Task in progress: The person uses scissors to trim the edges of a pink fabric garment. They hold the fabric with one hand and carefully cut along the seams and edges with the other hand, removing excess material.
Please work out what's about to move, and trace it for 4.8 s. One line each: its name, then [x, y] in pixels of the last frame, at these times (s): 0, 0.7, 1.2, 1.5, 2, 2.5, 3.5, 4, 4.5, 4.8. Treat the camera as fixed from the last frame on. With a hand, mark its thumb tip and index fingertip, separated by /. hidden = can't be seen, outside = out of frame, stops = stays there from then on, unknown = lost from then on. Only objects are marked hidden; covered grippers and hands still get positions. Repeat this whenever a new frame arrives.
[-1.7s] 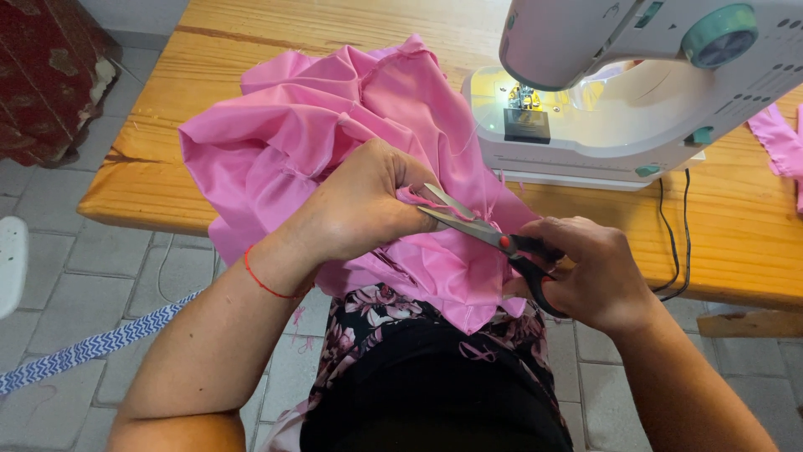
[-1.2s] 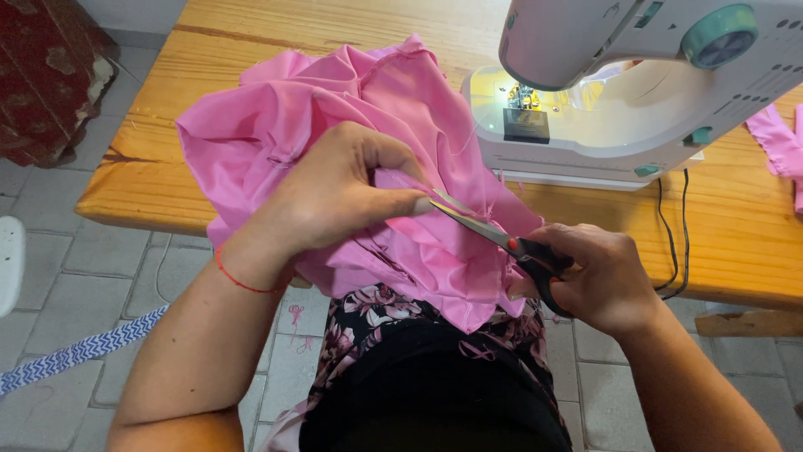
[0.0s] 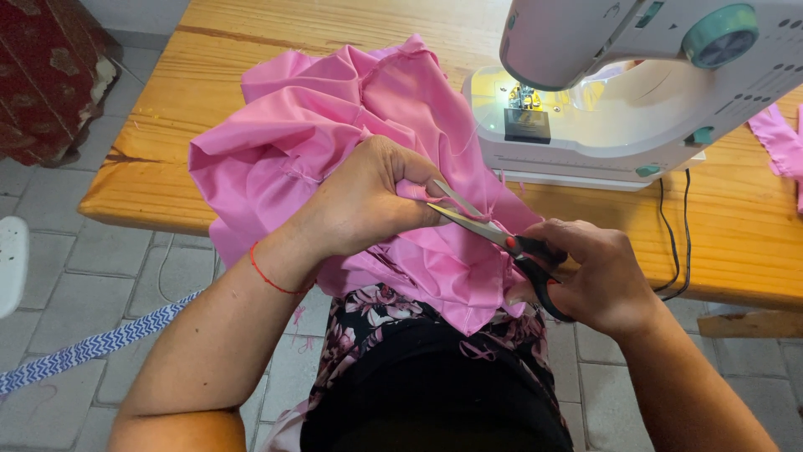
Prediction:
pink fabric garment: [376, 126] [382, 122] [377, 125] [376, 125] [390, 140] [380, 127] stops
left hand: [449, 219]/[459, 216] [443, 203]/[435, 216] [451, 207]/[404, 222] [443, 203]/[407, 218] [372, 177]/[365, 180] [454, 210]/[449, 201] [455, 212]/[455, 212] [447, 213]/[456, 210] [457, 224]/[428, 235] [435, 215]/[433, 228]
right hand: [505, 299]/[518, 242] [514, 291]/[527, 244] [504, 292]/[519, 239] [508, 291]/[522, 244] [522, 295]/[533, 246] [520, 295]/[531, 247] [504, 301]/[519, 240] [512, 280]/[520, 245] [496, 292]/[514, 235] [507, 292]/[522, 237]

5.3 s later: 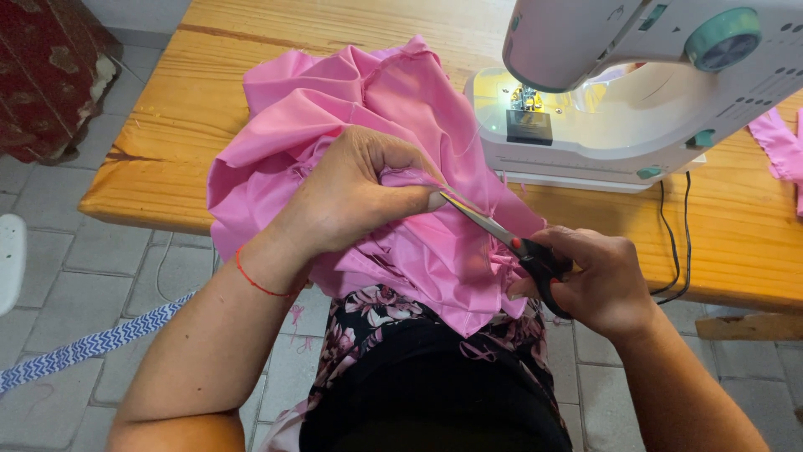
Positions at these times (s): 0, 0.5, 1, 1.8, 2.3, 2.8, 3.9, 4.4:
pink fabric garment: [383, 123] [381, 127] [379, 127] [364, 122] [358, 163] [380, 152] [389, 119] [394, 122]
black-handled scissors: [516, 244] [502, 237] [503, 237] [510, 230] [526, 237] [525, 249] [509, 233] [503, 233]
left hand: [444, 195]/[445, 203] [442, 203]/[413, 222] [439, 208]/[417, 225] [425, 209]/[434, 190] [421, 242]/[385, 224] [359, 191]/[374, 203] [456, 200]/[450, 200] [457, 199]/[432, 206]
right hand: [512, 291]/[528, 244] [496, 294]/[515, 236] [500, 287]/[517, 239] [505, 282]/[521, 242] [513, 293]/[532, 255] [515, 310]/[531, 258] [509, 291]/[519, 241] [504, 294]/[515, 234]

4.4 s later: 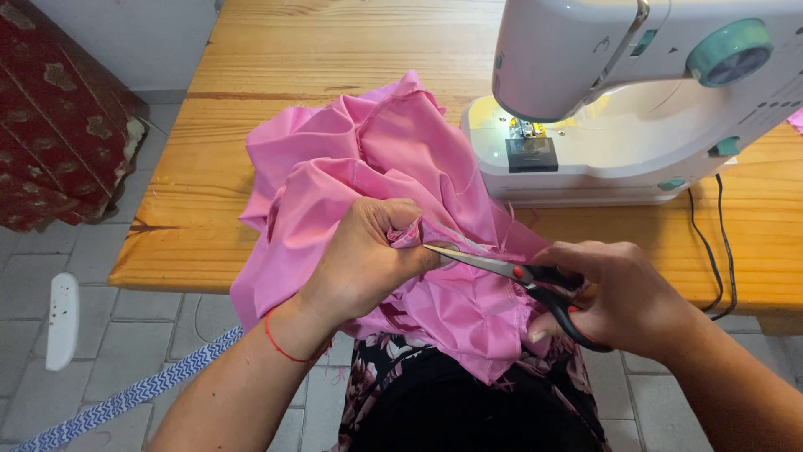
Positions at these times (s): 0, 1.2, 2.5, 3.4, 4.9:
pink fabric garment: [386, 183] [382, 193] [372, 201] [369, 194] [366, 205]
left hand: [460, 252]/[434, 265] [451, 258]/[465, 251] [436, 260]/[436, 274] [403, 287]/[413, 232] [436, 272]/[430, 286]

